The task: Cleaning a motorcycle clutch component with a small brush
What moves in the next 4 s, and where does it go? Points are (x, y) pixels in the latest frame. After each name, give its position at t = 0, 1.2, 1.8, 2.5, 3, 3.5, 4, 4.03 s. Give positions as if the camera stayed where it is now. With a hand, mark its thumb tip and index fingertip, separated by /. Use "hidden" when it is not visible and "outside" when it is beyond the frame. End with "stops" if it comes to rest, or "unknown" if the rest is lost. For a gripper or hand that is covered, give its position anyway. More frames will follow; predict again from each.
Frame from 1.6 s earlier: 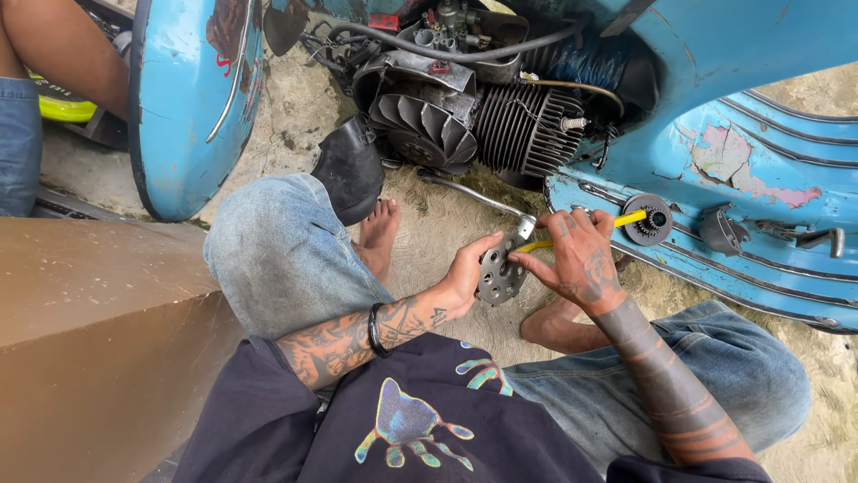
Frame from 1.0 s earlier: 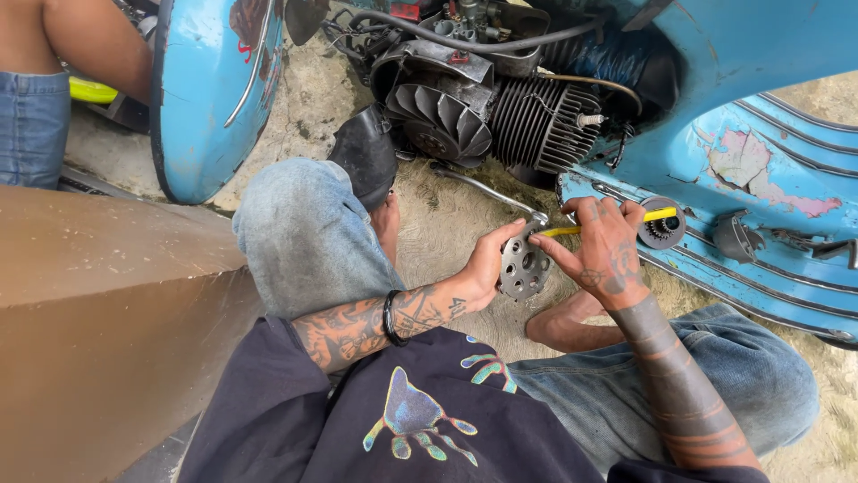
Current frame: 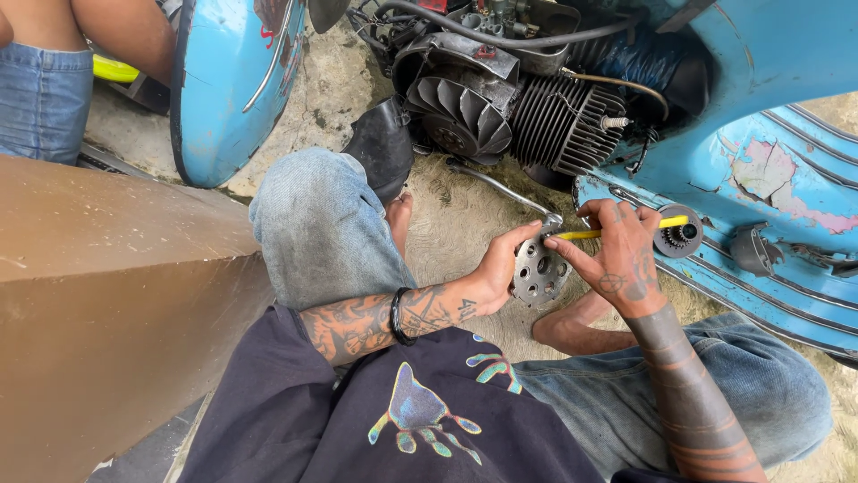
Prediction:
round metal clutch plate with holes: (539, 271) (542, 260) (552, 245) (538, 245) (524, 243) (534, 236) (541, 216) (540, 217)
small yellow brush: (618, 229) (615, 208) (626, 205) (612, 211) (602, 213) (614, 192) stops
left hand: (534, 223)/(549, 238) (536, 213)/(550, 228) (549, 201)/(566, 220) (535, 207)/(553, 222) (517, 205)/(537, 217) (524, 193)/(545, 203) (529, 178)/(550, 189) (528, 178)/(549, 188)
right hand: (547, 245)/(581, 216) (544, 227)/(578, 197) (558, 222)/(590, 194) (551, 226)/(577, 198) (536, 228)/(565, 202) (546, 207)/(575, 185) (543, 206)/(569, 180) (546, 204)/(575, 177)

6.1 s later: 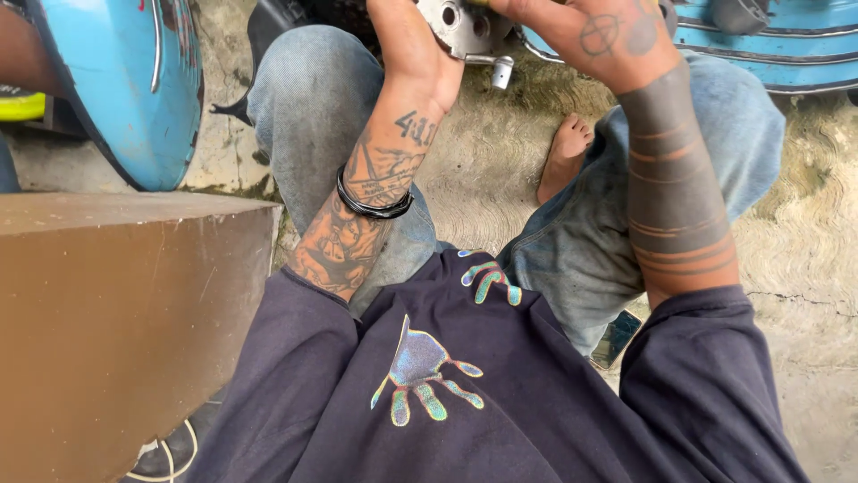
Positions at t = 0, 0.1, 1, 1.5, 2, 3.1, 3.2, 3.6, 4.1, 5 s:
round metal clutch plate with holes: hidden (472, 10) outside outside outside outside outside outside outside outside
small yellow brush: (485, 3) outside outside outside outside outside outside outside outside outside
right hand: (502, 10)/(550, 4) outside outside outside outside outside outside outside outside outside

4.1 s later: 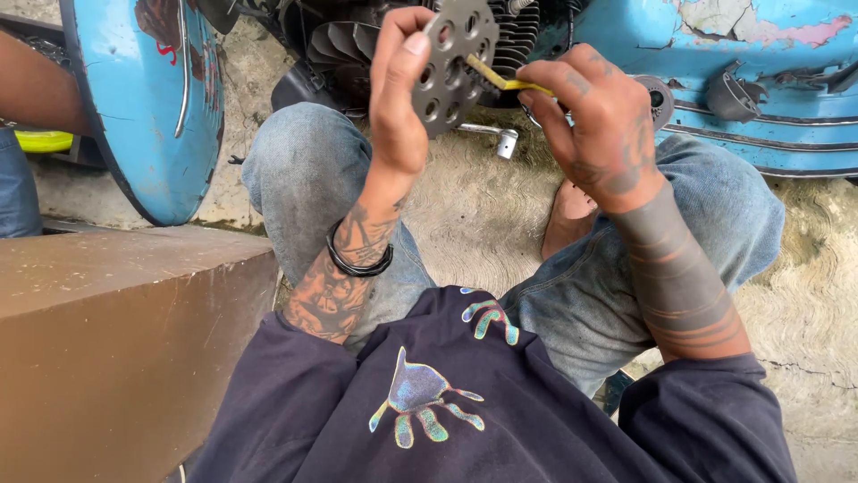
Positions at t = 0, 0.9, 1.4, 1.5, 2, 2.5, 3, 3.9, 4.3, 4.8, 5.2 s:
round metal clutch plate with holes: (453, 63) (460, 62) (471, 62) (474, 61) (463, 67) (452, 82) (460, 95) (476, 129) (472, 124) (460, 101) (457, 105)
small yellow brush: (539, 89) (543, 112) (507, 102) (525, 120) (494, 130) (607, 44) (561, 80) (570, 72) (538, 98) (562, 73) (572, 68)
left hand: (419, 41)/(438, 34) (443, 58)/(447, 40) (457, 90)/(458, 53) (459, 87)/(459, 52) (443, 86)/(448, 50) (394, 44)/(429, 38) (413, 53)/(460, 60) (409, 58)/(483, 94) (393, 53)/(474, 83) (357, 51)/(444, 49) (359, 54)/(450, 80)
right hand: (527, 91)/(523, 73) (496, 96)/(495, 86) (509, 96)/(512, 103) (493, 129)/(511, 100) (503, 124)/(506, 143) (534, 47)/(562, 47) (490, 93)/(524, 84) (497, 74)/(538, 72) (467, 111)/(505, 99) (488, 76)/(528, 73) (502, 69)/(543, 68)

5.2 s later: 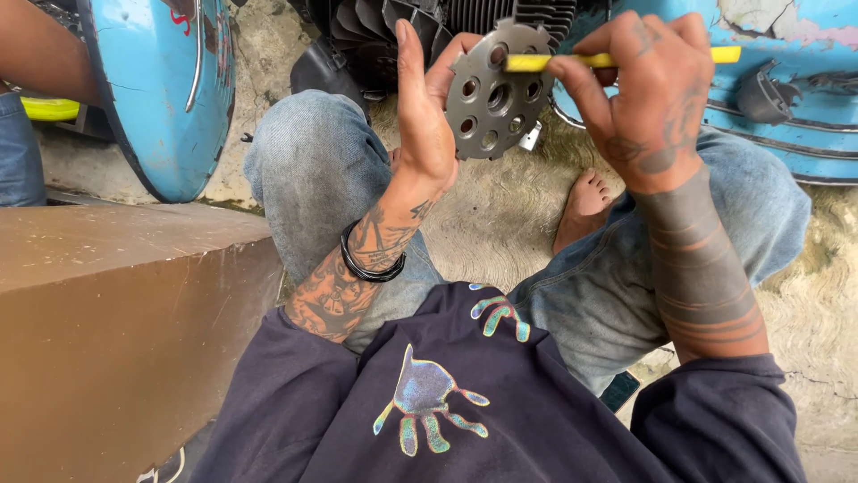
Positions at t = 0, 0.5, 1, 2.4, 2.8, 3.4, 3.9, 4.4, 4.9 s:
round metal clutch plate with holes: (499, 93) (491, 84) (462, 67) (491, 86) (499, 92) (508, 106) (513, 109) stops
small yellow brush: (621, 59) (560, 103) (608, 76) (645, 57) (646, 58) (599, 84) (642, 54) (598, 86) (586, 91)
left hand: (401, 32)/(492, 65) (397, 30)/(468, 55) (380, 14)/(424, 1) (423, 31)/(480, 34) (437, 36)/(478, 56) (458, 49)/(491, 62) (465, 51)/(505, 72) (474, 60)/(507, 71) (470, 58)/(498, 70)
right hand: (545, 57)/(589, 58) (486, 117)/(524, 105) (532, 83)/(575, 74) (560, 56)/(608, 55) (562, 55)/(608, 58) (514, 93)/(557, 82) (566, 48)/(609, 49) (517, 90)/(562, 85) (505, 102)/(549, 89)

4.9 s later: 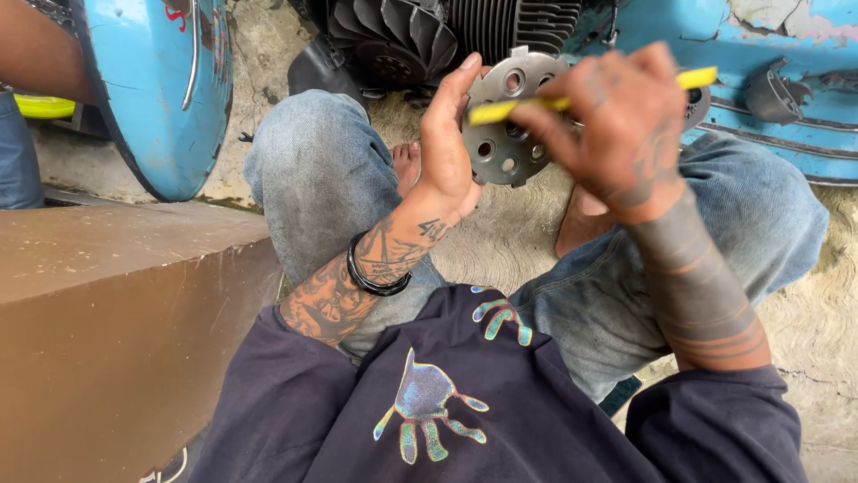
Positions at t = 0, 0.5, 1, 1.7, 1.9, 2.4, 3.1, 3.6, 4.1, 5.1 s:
round metal clutch plate with holes: (516, 119) (518, 122) (514, 126) (505, 113) (498, 111) (503, 108) (490, 102) (479, 94) (469, 84) (492, 117)
small yellow brush: (591, 97) (629, 60) (599, 85) (614, 70) (579, 92) (639, 52) (604, 74) (615, 68) (553, 119) (635, 101)
left hand: (471, 62)/(500, 74) (474, 64)/(517, 76) (472, 69)/(499, 80) (455, 56)/(502, 67) (452, 52)/(492, 62) (451, 48)/(489, 72) (436, 45)/(479, 52) (419, 39)/(466, 48) (408, 34)/(442, 41) (441, 66)/(480, 74)
right hand: (507, 107)/(553, 94) (550, 56)/(595, 56) (523, 85)/(557, 78) (537, 64)/(580, 60) (501, 101)/(542, 89) (557, 48)/(604, 50) (526, 73)/(566, 69) (534, 64)/(579, 63) (475, 140)/(514, 119) (565, 105)/(606, 102)

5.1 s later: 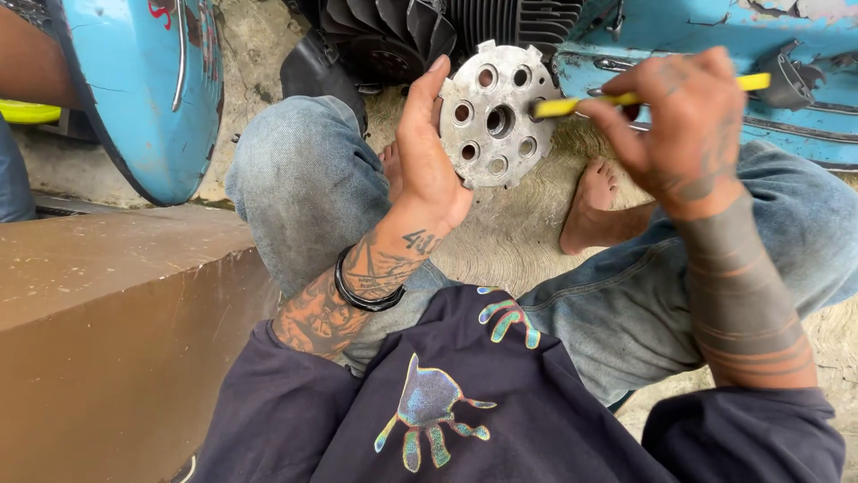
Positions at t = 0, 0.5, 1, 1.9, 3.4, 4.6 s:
round metal clutch plate with holes: (497, 117) (506, 123) (521, 133) (547, 123) (531, 132) (562, 110)
small yellow brush: (649, 95) (649, 129) (602, 171) (646, 133) (593, 116) (663, 35)
left hand: (442, 65)/(485, 71) (454, 70)/(489, 78) (476, 79)/(507, 101) (501, 70)/(535, 74) (502, 76)/(535, 87) (533, 50)/(565, 64)
right hand: (574, 101)/(617, 97) (574, 142)/(613, 129) (538, 191)/(572, 172) (569, 149)/(609, 129) (538, 134)/(558, 127) (597, 43)/(622, 34)

